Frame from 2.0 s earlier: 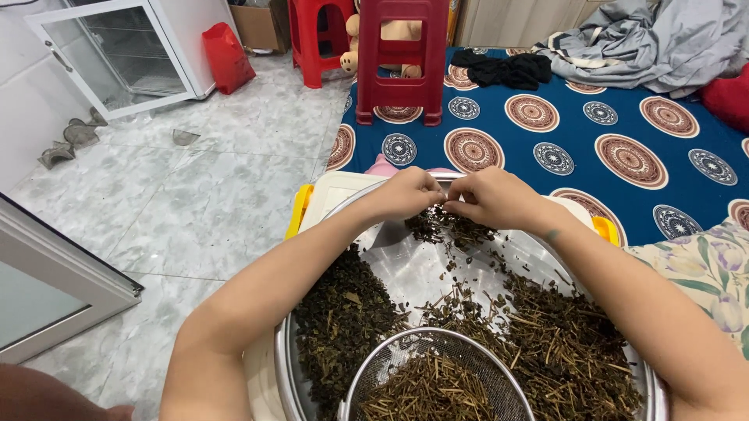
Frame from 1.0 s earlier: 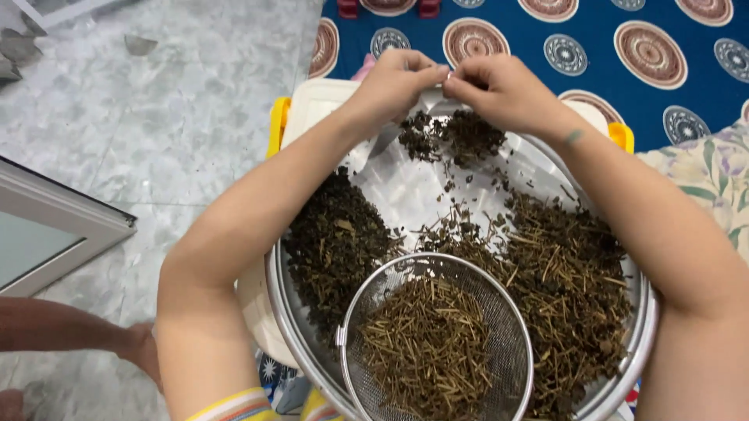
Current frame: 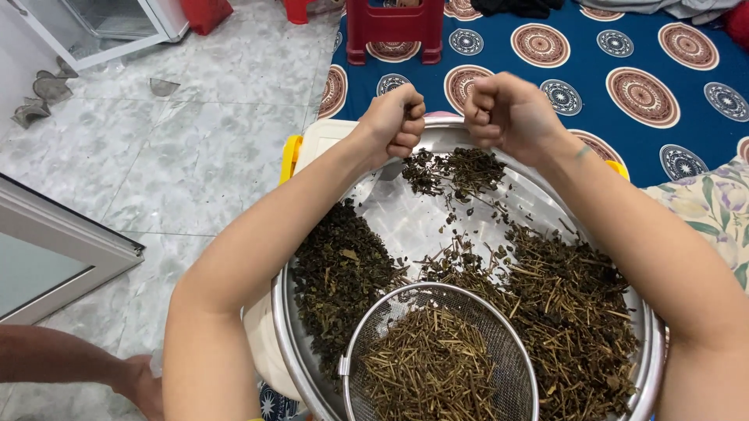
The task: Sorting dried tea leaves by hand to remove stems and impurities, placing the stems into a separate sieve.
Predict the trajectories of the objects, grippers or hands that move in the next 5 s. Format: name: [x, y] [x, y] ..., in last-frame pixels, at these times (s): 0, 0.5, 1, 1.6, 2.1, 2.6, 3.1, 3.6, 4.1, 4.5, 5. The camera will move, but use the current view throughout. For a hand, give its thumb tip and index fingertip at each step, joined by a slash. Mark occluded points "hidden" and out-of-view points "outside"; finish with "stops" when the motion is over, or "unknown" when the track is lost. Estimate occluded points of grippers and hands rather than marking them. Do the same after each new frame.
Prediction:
left hand: [420, 103]/[412, 110] [440, 126]/[440, 133] [428, 125]/[432, 133] [431, 101]/[437, 105] [437, 128]/[440, 134] [438, 176]/[426, 173] [442, 164]/[433, 163] [445, 145]/[438, 156] [427, 168]/[420, 170] [425, 169]/[412, 166] [436, 251]/[447, 263]
right hand: [482, 76]/[490, 101] [450, 144]/[443, 142] [442, 137]/[453, 146] [469, 76]/[452, 79] [461, 131]/[458, 135] [455, 173]/[452, 169] [458, 161]/[449, 160] [447, 159]/[456, 160] [478, 152]/[477, 162] [465, 308]/[422, 313] [468, 137]/[463, 135]

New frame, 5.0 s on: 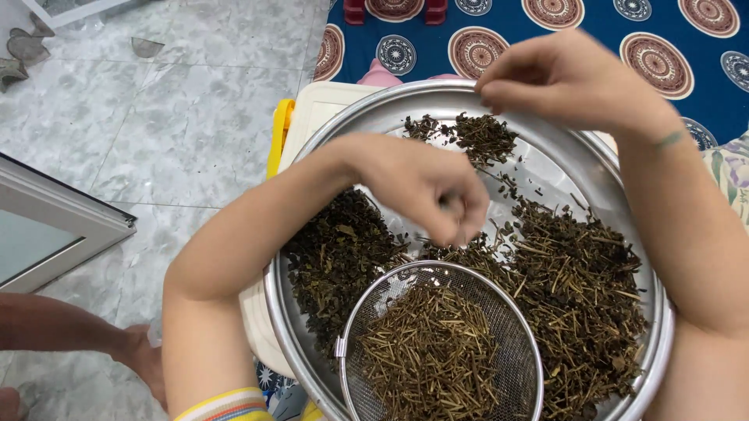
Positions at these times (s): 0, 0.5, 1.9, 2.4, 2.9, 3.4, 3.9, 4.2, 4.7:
round metal mesh sieve: [441, 352] [441, 352] [441, 352] [441, 352] [441, 352] [441, 352] [448, 337] [463, 320] [463, 320]
left hand: [445, 231]/[457, 244] [484, 163]/[491, 173] [464, 142]/[464, 137] [459, 188]/[479, 182] [425, 112]/[437, 116] [435, 120]/[433, 117] [433, 132]/[426, 122] [433, 126]/[427, 122] [432, 124]/[432, 117]
right hand: [485, 98]/[479, 96] [478, 128]/[477, 128] [488, 107]/[471, 110] [477, 140]/[474, 135] [475, 121]/[474, 124] [480, 277]/[438, 271] [468, 254]/[472, 254] [479, 189]/[469, 190] [474, 137]/[481, 137]

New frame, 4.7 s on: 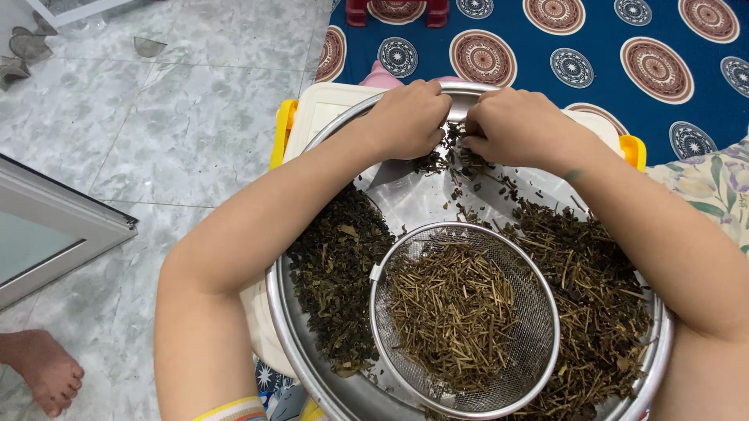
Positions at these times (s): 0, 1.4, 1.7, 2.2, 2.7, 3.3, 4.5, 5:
left hand: [434, 126]/[433, 119] [441, 108]/[440, 122] [442, 156]/[441, 165] [439, 143]/[443, 141] [439, 147]/[437, 141] [446, 179]/[446, 178] [436, 113]/[442, 114] [414, 107]/[437, 118]
right hand: [476, 139]/[483, 139] [470, 100]/[458, 115] [465, 177]/[476, 163] [469, 152]/[474, 146] [470, 154]/[475, 161] [470, 156]/[483, 146] [468, 133]/[479, 129] [469, 123]/[471, 126]

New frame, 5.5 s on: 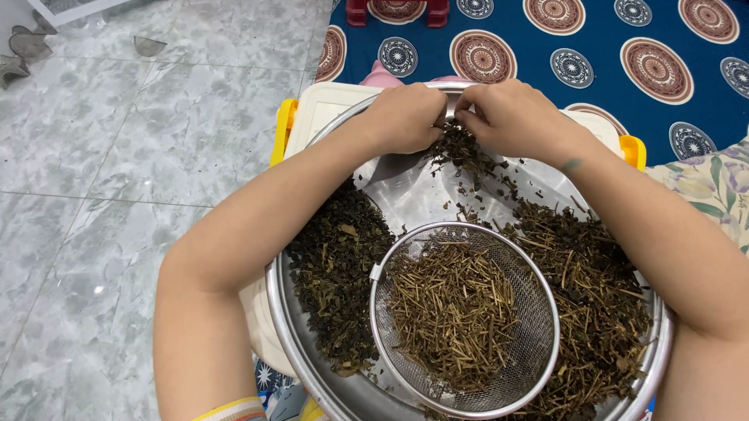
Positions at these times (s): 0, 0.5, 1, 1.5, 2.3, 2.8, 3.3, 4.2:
left hand: [437, 132]/[431, 128] [442, 116]/[443, 110] [444, 120]/[443, 108] [449, 96]/[442, 101] [435, 86]/[435, 91] [436, 121]/[441, 124] [436, 128]/[433, 129] [407, 145]/[409, 118]
right hand: [464, 115]/[463, 120] [455, 113]/[448, 121] [483, 82]/[485, 97] [473, 59]/[491, 82] [449, 133]/[454, 131] [473, 133]/[469, 127] [462, 144]/[464, 133] [499, 49]/[507, 64]

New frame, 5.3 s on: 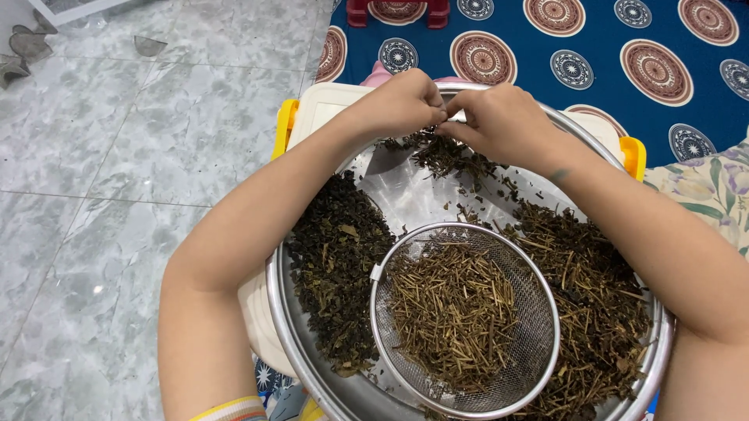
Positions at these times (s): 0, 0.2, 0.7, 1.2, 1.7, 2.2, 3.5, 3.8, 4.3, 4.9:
left hand: [444, 116]/[431, 128] [448, 109]/[433, 122] [417, 127]/[415, 127] [455, 95]/[448, 103] [433, 75]/[450, 81] [426, 152]/[406, 140] [435, 128]/[440, 130] [451, 138]/[436, 122] [453, 104]/[441, 116] [459, 71]/[449, 90]
right hand: [442, 129]/[446, 118] [444, 119]/[460, 117] [500, 67]/[497, 72] [447, 98]/[448, 109] [465, 146]/[458, 142] [476, 134]/[468, 127] [503, 70]/[503, 80] [500, 48]/[504, 73] [467, 86]/[452, 91] [463, 66]/[468, 73]

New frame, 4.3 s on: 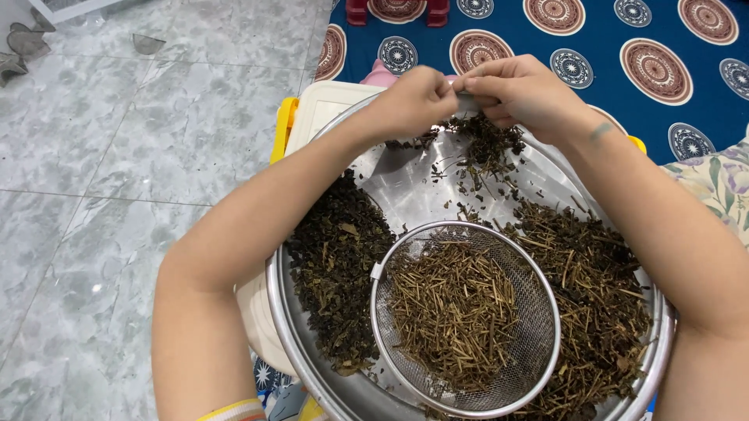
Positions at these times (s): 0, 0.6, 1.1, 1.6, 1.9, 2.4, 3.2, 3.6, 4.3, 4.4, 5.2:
left hand: [452, 103]/[440, 115] [458, 69]/[448, 89] [421, 134]/[413, 139] [453, 87]/[442, 105] [452, 83]/[445, 96] [430, 74]/[424, 79] [418, 135]/[422, 138] [439, 129]/[432, 142] [421, 77]/[424, 81] [419, 80]/[425, 86] [411, 149]/[407, 155]
right hand: [467, 84]/[452, 90] [462, 65]/[467, 72] [482, 51]/[486, 70] [459, 78]/[454, 91] [451, 80]/[451, 82] [481, 63]/[487, 75] [475, 85]/[464, 90] [471, 83]/[463, 93] [459, 142]/[471, 160] [460, 146]/[479, 160] [454, 142]/[472, 145]

